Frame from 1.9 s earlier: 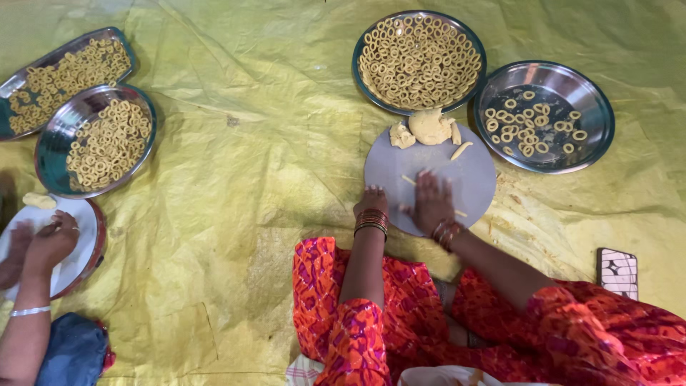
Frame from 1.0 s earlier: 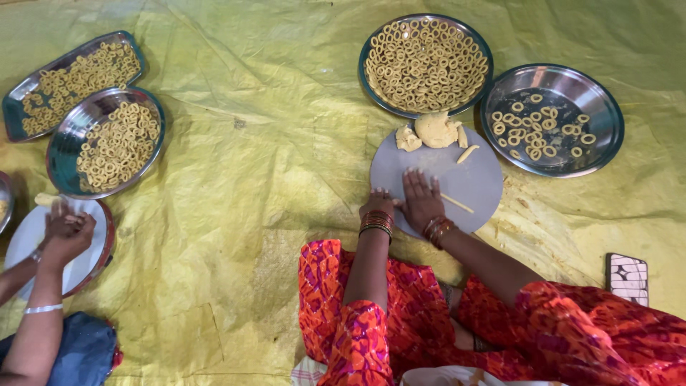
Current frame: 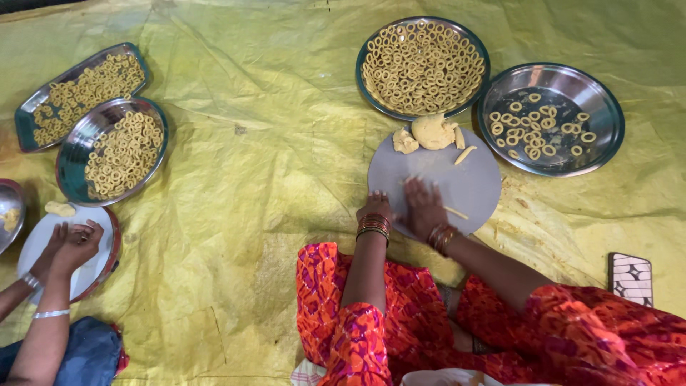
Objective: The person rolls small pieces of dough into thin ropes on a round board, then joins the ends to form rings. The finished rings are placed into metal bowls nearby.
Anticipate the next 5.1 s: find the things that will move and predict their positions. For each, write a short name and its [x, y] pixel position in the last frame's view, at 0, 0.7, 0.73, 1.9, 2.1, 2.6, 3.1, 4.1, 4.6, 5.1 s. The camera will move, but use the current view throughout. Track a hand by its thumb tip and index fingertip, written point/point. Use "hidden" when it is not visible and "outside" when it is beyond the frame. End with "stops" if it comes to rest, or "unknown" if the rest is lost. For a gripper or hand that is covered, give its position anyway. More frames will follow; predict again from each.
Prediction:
long thin dough rope: [436, 203] [433, 204] [433, 202] [437, 203] [449, 186] [448, 190] [442, 207] [448, 198] [454, 190] [453, 190]
left hand: [397, 214]/[383, 192] [384, 207]/[381, 189] [384, 206]/[381, 190] [391, 208]/[386, 199] [390, 204]/[385, 191] [390, 205]/[385, 194] [389, 218]/[385, 189] [387, 212]/[381, 179] [384, 210]/[378, 176] [386, 216]/[380, 178]
right hand: [396, 217]/[409, 182] [401, 235]/[419, 198] [402, 229]/[421, 194] [411, 235]/[431, 198] [431, 191]/[459, 166] [433, 202]/[459, 176] [416, 238]/[431, 201] [395, 195]/[411, 166] [412, 181]/[435, 154] [410, 181]/[435, 157]

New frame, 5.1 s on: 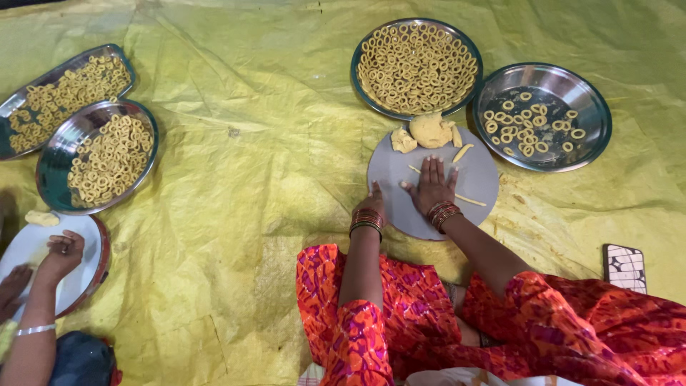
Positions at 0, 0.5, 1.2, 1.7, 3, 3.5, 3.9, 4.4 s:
long thin dough rope: [446, 190] [448, 190] [446, 197] [444, 199] [451, 191] [450, 186] [444, 206] [439, 209]
right hand: [403, 181]/[427, 157] [408, 179]/[432, 156] [402, 202]/[422, 170] [409, 196]/[435, 169] [425, 208]/[447, 178] [430, 198]/[455, 172] [439, 234]/[460, 198] [433, 244]/[449, 207]

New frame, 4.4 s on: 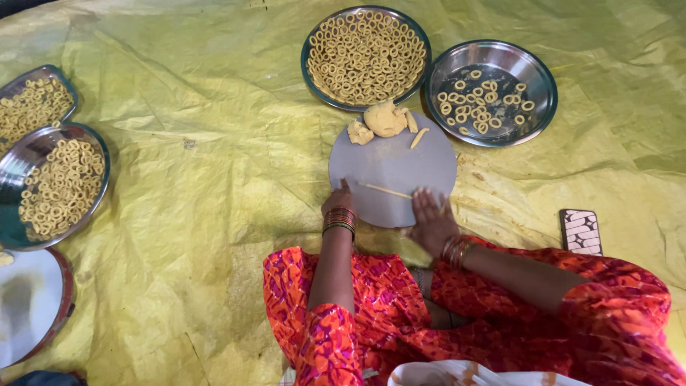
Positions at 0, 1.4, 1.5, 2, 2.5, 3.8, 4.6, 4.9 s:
long thin dough rope: [403, 195] [407, 172] [402, 173] [399, 179] [397, 179] [395, 171] [393, 169] [394, 175]
left hand: [353, 212]/[340, 178] [363, 163]/[367, 163] [352, 164]/[358, 164] [348, 162]/[354, 145] [371, 191]/[364, 173] [368, 198]/[351, 183] [373, 198]/[355, 179] [373, 193]/[352, 175]
right hand: [400, 230]/[413, 192] [446, 164]/[442, 156] [443, 168]/[440, 160] [402, 212]/[423, 179] [404, 212]/[426, 181] [397, 200]/[420, 168] [407, 186]/[428, 159] [408, 210]/[428, 177]

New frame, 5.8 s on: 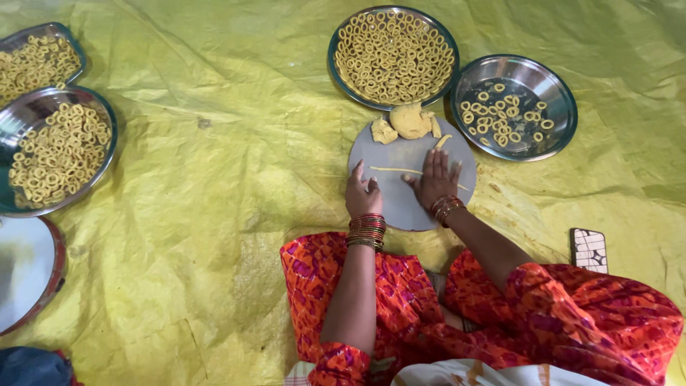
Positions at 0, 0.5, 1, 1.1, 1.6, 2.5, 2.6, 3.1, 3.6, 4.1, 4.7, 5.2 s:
long thin dough rope: [419, 173] [411, 190] [417, 196] stops
left hand: [373, 179]/[360, 160] [383, 177]/[374, 170] [369, 201]/[358, 180] [371, 187]/[359, 173] [398, 192]/[402, 184] [408, 211]/[424, 203] [426, 219]/[435, 217] [375, 199]/[393, 214] [383, 193]/[406, 198] [376, 178]/[399, 198] [401, 188]/[422, 186] [416, 179]/[409, 203]
right hand: [404, 175]/[431, 150] [402, 217]/[409, 187] [475, 186]/[467, 179] [467, 182]/[465, 178] [405, 189]/[406, 177] [408, 204]/[418, 179] [427, 190]/[429, 169] [390, 259]/[398, 211] [414, 219]/[393, 202] [423, 233]/[402, 218] [409, 170]/[420, 147] [409, 215]/[410, 207]

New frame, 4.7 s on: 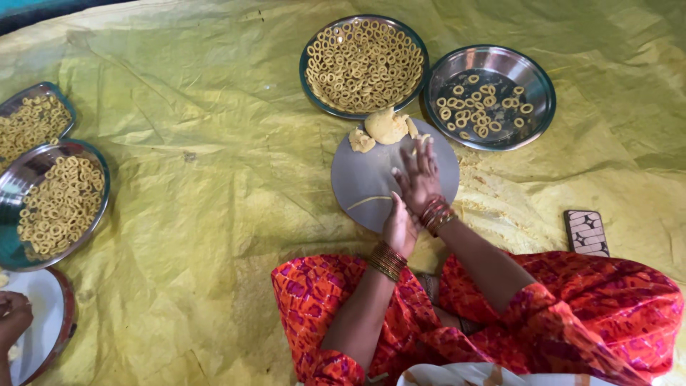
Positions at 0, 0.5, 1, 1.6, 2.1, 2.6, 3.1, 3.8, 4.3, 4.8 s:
left hand: [389, 192]/[413, 185] [400, 182]/[397, 206] [384, 176]/[404, 175] [398, 185]/[408, 199] [405, 188]/[409, 197] [411, 194]/[416, 186] [388, 178]/[401, 203] [374, 189]/[395, 206] [438, 200]/[446, 193] [440, 214]/[438, 211]
right hand: [397, 172]/[405, 147] [402, 217]/[402, 209] [403, 197]/[424, 172] [411, 192]/[421, 174] [412, 188]/[421, 179] [426, 182]/[450, 165] [401, 197]/[445, 169] [399, 205]/[414, 191] [449, 199]/[408, 178] [452, 207]/[397, 187]

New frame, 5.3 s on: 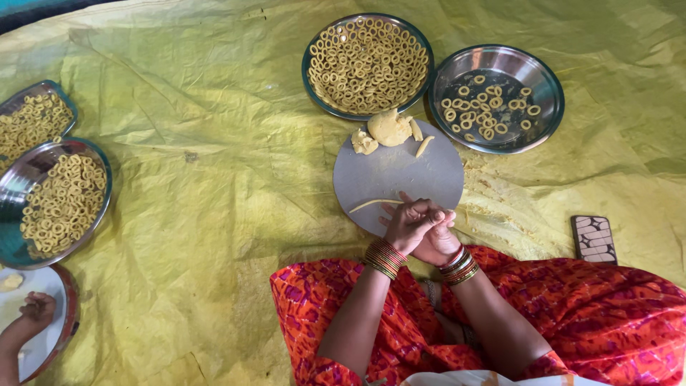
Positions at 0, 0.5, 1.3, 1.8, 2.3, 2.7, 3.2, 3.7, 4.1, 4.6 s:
left hand: [443, 212]/[447, 217] [434, 197]/[438, 211] [423, 203]/[438, 204] [444, 215]/[451, 195] [423, 208]/[420, 201] [425, 213]/[421, 211] [415, 195]/[425, 206] [431, 225]/[423, 214] [436, 226]/[416, 222] [435, 220]/[417, 217]
right hand: [447, 217]/[398, 192] [432, 220]/[401, 190] [429, 222]/[402, 188] [445, 213]/[419, 182] [420, 201]/[484, 178] [435, 213]/[436, 205] [414, 208]/[452, 187] [418, 219]/[468, 164] [417, 219]/[481, 163] [420, 217]/[493, 161]

